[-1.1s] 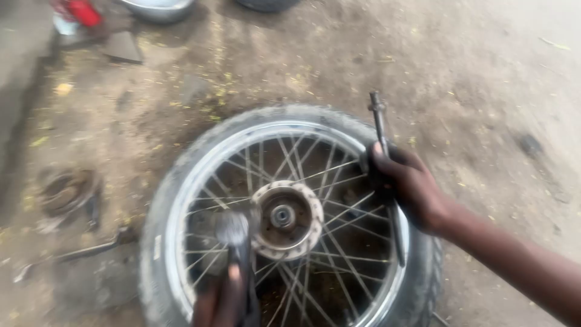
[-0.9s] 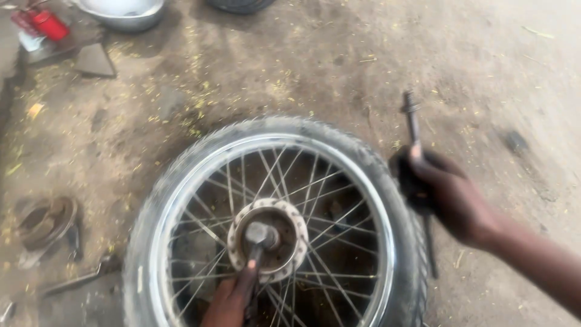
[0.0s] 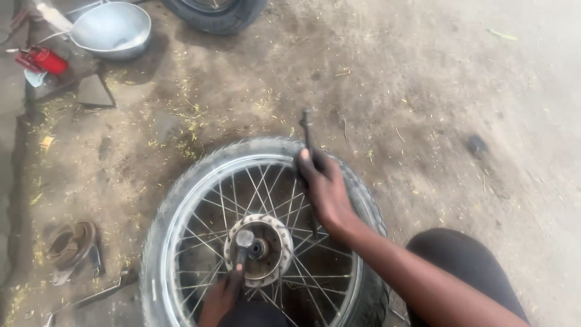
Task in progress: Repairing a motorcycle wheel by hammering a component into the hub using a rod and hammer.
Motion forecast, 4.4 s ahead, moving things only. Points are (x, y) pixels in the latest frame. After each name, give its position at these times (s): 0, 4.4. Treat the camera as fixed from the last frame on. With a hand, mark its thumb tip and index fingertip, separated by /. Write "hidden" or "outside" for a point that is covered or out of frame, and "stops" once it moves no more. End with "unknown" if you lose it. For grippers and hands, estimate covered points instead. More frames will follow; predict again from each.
steel hammer with dark handle: (241, 260) (110, 312)
long steel axle rod: (310, 173) (211, 254)
left hand: (238, 281)/(239, 265) outside
right hand: (301, 148)/(295, 166) (196, 270)/(192, 269)

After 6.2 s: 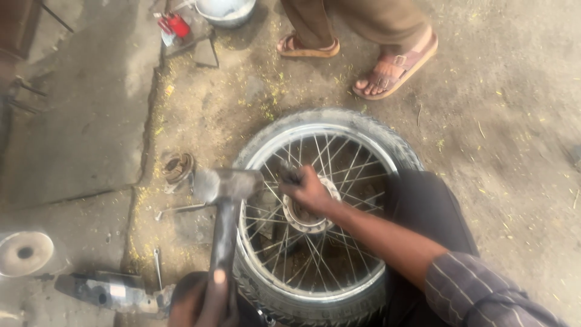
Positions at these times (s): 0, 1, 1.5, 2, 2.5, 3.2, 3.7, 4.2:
steel hammer with dark handle: (224, 227) hidden hidden hidden (185, 206) (192, 186) (198, 169) (243, 202)
long steel axle rod: (294, 180) (295, 174) (295, 171) (290, 176) (294, 168) (293, 175) (300, 159) (293, 171)
right hand: (283, 188)/(285, 192) (287, 183)/(286, 185) (282, 179)/(287, 184) (280, 186)/(278, 188) (281, 179)/(279, 175) (283, 184)/(290, 188) (288, 174)/(288, 174) (285, 182)/(292, 187)

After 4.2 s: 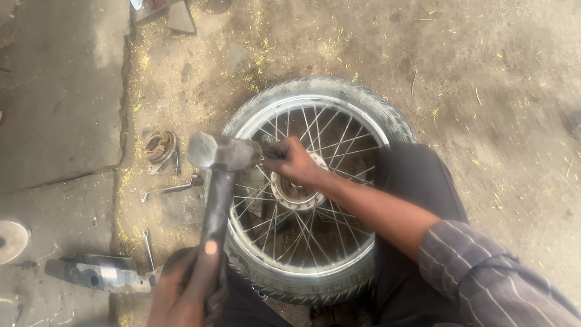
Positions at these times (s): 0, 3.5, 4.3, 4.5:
steel hammer with dark handle: (220, 193) (216, 188) (220, 210) (214, 202)
long steel axle rod: (278, 153) (261, 170) (272, 165) (273, 164)
left hand: (208, 245)/(220, 271) (210, 237)/(213, 248) (214, 254)/(230, 256) (209, 247)/(224, 257)
right hand: (269, 165)/(277, 171) (253, 183)/(257, 187) (263, 180)/(262, 180) (264, 179)/(265, 180)

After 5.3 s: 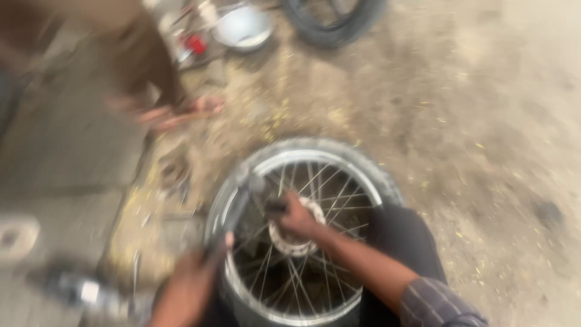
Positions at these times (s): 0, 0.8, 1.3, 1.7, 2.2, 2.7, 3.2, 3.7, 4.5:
steel hammer with dark handle: (239, 207) (244, 242) (235, 203) (234, 236) (229, 234) (169, 191) (225, 223) (242, 251) (122, 168)
long steel axle rod: (279, 208) (282, 202) (268, 200) (280, 204) (281, 204) (280, 209) (283, 198) stops
left hand: (223, 241)/(214, 256) (230, 283)/(231, 281) (212, 243)/(208, 264) (222, 295)/(224, 276) (215, 269)/(222, 285) (151, 268)/(168, 268) (211, 271)/(217, 290) (230, 290)/(239, 308) (197, 253)/(200, 251)

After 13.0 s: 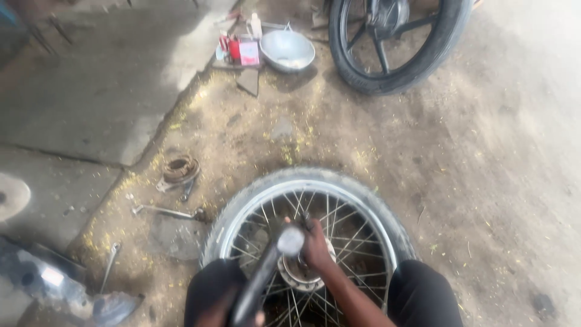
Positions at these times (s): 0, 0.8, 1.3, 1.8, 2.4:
steel hammer with dark handle: (268, 268) (219, 180) (234, 230) (226, 242) (250, 240)
long steel axle rod: (307, 231) (302, 227) (321, 226) (326, 228) (322, 230)
left hand: (264, 302)/(248, 282) (227, 230)/(222, 226) (224, 267)/(230, 284) (218, 275)/(228, 298) (242, 270)/(249, 294)
right hand: (295, 225)/(299, 226) (287, 224)/(290, 240) (302, 220)/(311, 237) (306, 221)/(313, 236) (302, 225)/(306, 237)

